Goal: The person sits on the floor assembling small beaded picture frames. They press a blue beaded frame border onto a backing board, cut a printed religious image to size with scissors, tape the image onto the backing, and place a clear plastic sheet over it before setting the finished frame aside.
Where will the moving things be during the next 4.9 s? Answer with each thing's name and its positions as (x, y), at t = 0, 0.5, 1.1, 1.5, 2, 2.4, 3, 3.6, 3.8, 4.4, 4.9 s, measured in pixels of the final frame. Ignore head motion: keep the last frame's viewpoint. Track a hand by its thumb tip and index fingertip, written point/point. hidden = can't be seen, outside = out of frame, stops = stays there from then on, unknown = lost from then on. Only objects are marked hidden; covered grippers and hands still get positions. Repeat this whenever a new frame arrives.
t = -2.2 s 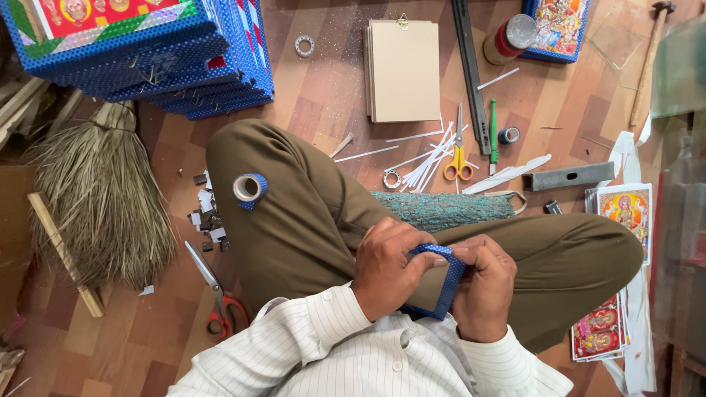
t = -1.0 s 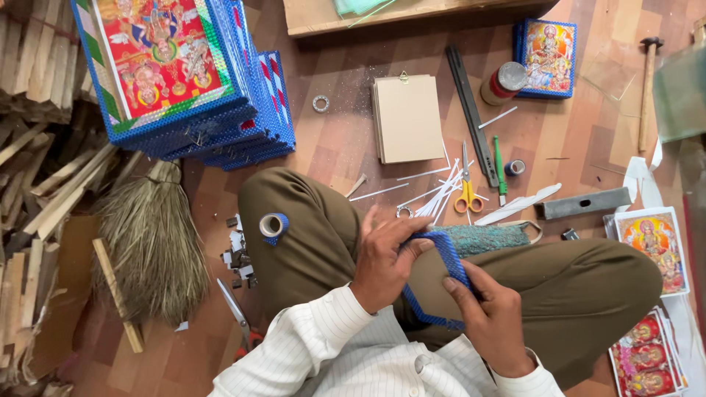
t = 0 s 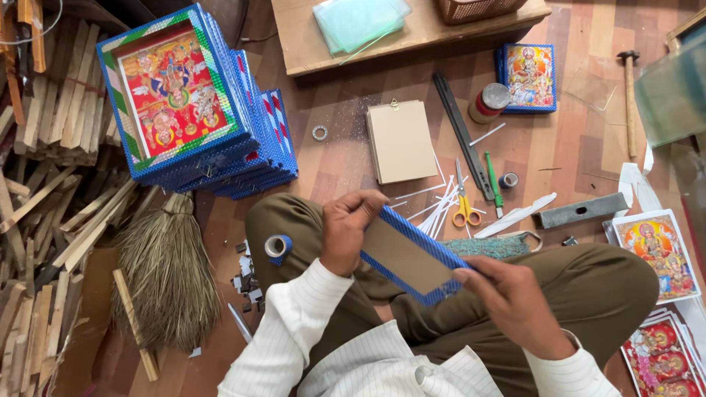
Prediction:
small blue-bordered picture frame: (410, 254) (425, 237) (425, 225) (433, 232) (435, 236) (428, 249) (416, 220) (413, 220) (415, 215) (551, 82) (535, 79)
left hand: (380, 200)/(386, 203) (369, 198)/(381, 187) (375, 213)/(397, 213) (375, 213)/(434, 225) (414, 223)/(453, 216) (411, 239)/(441, 221) (382, 191)/(404, 181) (397, 194)/(400, 167) (389, 188)/(401, 181) (411, 211)/(416, 208) (407, 213)/(409, 210)
right hand: (460, 273)/(457, 262) (473, 265)/(475, 251) (495, 261)/(507, 224) (498, 204)/(486, 195) (440, 228)/(470, 188) (452, 181)/(471, 146) (444, 244)/(446, 220) (447, 248)/(442, 238) (456, 243)/(450, 235) (565, 93)/(561, 92) (537, 95)/(547, 98)

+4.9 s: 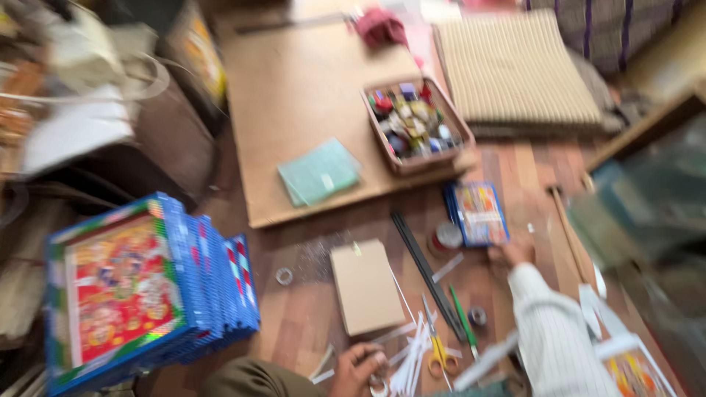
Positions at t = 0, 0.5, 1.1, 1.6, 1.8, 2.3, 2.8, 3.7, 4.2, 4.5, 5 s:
printed deity picture: (632, 373) (632, 373) (632, 373) (632, 373) (632, 373) (632, 373) (632, 389) outside (348, 324) (356, 324) (360, 321)
yellow-handled scissors: (438, 350) (438, 350) (438, 350) (438, 350) (438, 350) (438, 350) (438, 350) (438, 350) (438, 350) (435, 335) (433, 340)
stack of brown backing boards: (366, 287) (366, 287) (366, 289) (371, 300) stops
left hand: (380, 355)/(382, 349) (352, 318)/(327, 307) (363, 312)/(360, 306) (354, 312)/(353, 309) (352, 317)/(351, 315) (356, 338)/(335, 312) (359, 342)/(357, 311) (393, 352)/(387, 337) (360, 344)/(365, 346) (373, 347)/(376, 348) (376, 343)/(379, 345)
right hand: (486, 226)/(495, 228) (399, 292)/(421, 274) (380, 303)/(380, 291) (373, 309)/(383, 297) (378, 315)/(385, 310) (440, 350)/(456, 326) outside (657, 356)/(655, 355) (407, 363)/(407, 358) (438, 357)/(446, 344) (422, 351)/(428, 353)

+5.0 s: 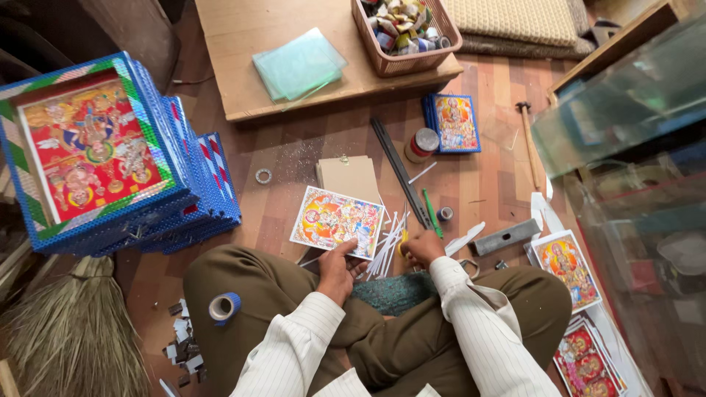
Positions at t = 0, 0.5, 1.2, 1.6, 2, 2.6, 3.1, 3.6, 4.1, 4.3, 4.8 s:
printed deity picture: (338, 222) (328, 213) (321, 180) (317, 183) (319, 185) (324, 191) (325, 191) (324, 192) (326, 192) (325, 192) (337, 198)
yellow-handled scissors: (405, 236) (403, 251) (380, 255) (375, 259) (376, 255) (376, 255) (377, 255) (377, 256) (377, 257) (378, 256) (386, 250)
left hand: (353, 240)/(355, 242) (348, 232)/(347, 228) (335, 202)/(335, 198) (339, 202)/(339, 199) (345, 204)/(346, 199) (348, 209)/(351, 204) (348, 209)/(350, 203) (348, 210)/(350, 204) (349, 209)/(351, 205) (349, 209)/(351, 205) (359, 216)/(365, 212)
right hand: (394, 246)/(399, 248) (399, 258)/(395, 253) (377, 268)/(371, 259) (378, 272)/(365, 265) (380, 273)/(365, 260) (379, 270)/(367, 258) (378, 269)/(368, 259) (376, 271)/(367, 261) (373, 273)/(368, 262) (373, 272)/(368, 263) (385, 264)/(377, 257)

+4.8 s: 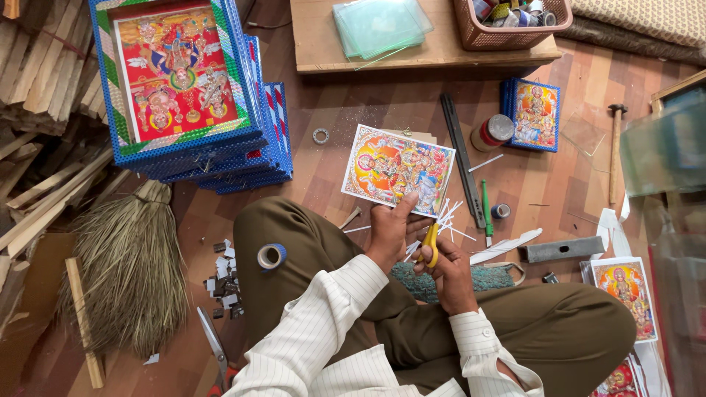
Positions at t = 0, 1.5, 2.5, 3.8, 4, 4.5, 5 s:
printed deity picture: (398, 171) (405, 173) (412, 181) (415, 184) (416, 185) (424, 201) (422, 196)
yellow-handled scissors: (432, 235) (438, 233) (447, 235) (451, 230) (451, 230) (487, 226) (470, 229)
left hand: (412, 195)/(418, 192) (418, 201)/(423, 199) (423, 208)/(425, 207) (424, 212)/(425, 210) (424, 212)/(426, 209) (420, 224)/(423, 218) (427, 217)/(432, 215)
right hand: (429, 249)/(421, 240) (432, 247)/(426, 234) (441, 242)/(433, 232) (443, 240)/(436, 234) (443, 240)/(437, 233) (468, 235)/(475, 226) (451, 237)/(458, 228)

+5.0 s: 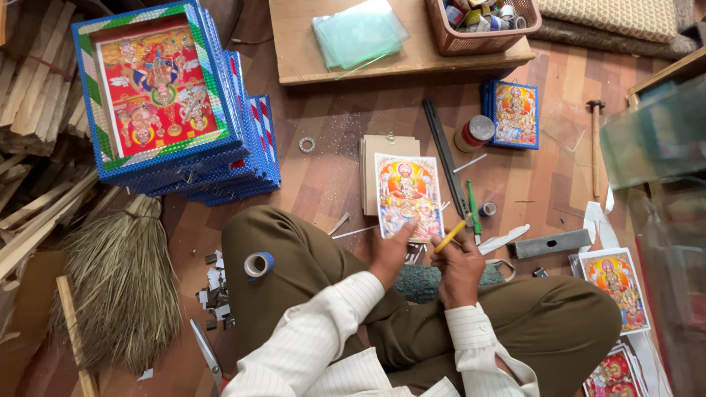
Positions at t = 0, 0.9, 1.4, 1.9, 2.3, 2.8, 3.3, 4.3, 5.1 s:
printed deity picture: (409, 198) (387, 155) (388, 156) (387, 155) (386, 155) (386, 155) (404, 167) (408, 173) (415, 180)
yellow-handled scissors: (458, 228) (413, 241) (412, 241) (411, 241) (411, 241) (412, 241) (423, 238) (429, 236) (436, 240)
left hand: (414, 218)/(420, 217) (381, 184)/(393, 180) (382, 184)/(393, 181) (382, 184)/(393, 179) (381, 184)/(393, 179) (382, 184)/(393, 179) (395, 196)/(408, 190) (399, 201)/(413, 200) (408, 211)/(417, 207)
right hand: (439, 237)/(446, 228) (412, 258)/(400, 245) (409, 259)/(398, 244) (410, 259)/(399, 246) (406, 259)/(398, 247) (404, 259)/(399, 248) (418, 251)/(410, 240) (421, 247)/(414, 238) (430, 243)/(420, 236)

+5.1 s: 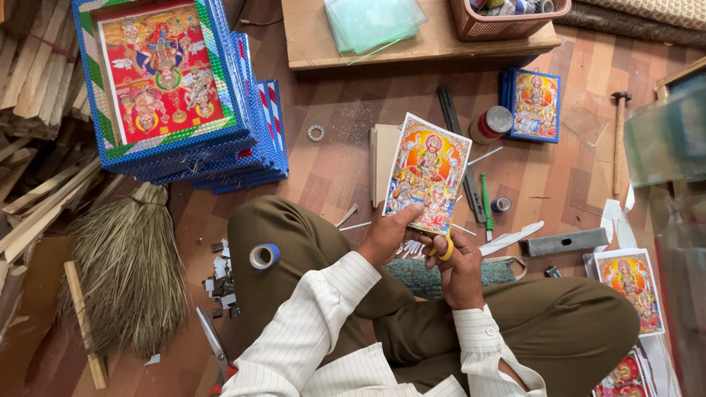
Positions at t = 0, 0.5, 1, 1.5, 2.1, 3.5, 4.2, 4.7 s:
printed deity picture: (427, 173) (425, 175) (428, 176) (430, 180) (436, 189) (436, 190) (440, 199) (441, 185)
yellow-handled scissors: (447, 236) (447, 235) (448, 233) (452, 227) (459, 228) (460, 226) (497, 216) (509, 202)
left hand: (419, 206)/(428, 201) (418, 205)/(427, 199) (419, 207)/(429, 204) (416, 208)/(423, 207) (424, 219)/(428, 218) (423, 219)/(425, 223) (414, 225)/(418, 211) (394, 181)/(417, 178)
right hand: (441, 238)/(430, 231) (439, 238)/(430, 235) (440, 238)/(432, 231) (447, 237)/(434, 231) (454, 231)/(440, 230) (449, 232)/(442, 228) (481, 221)/(482, 215) (489, 210)/(503, 200)

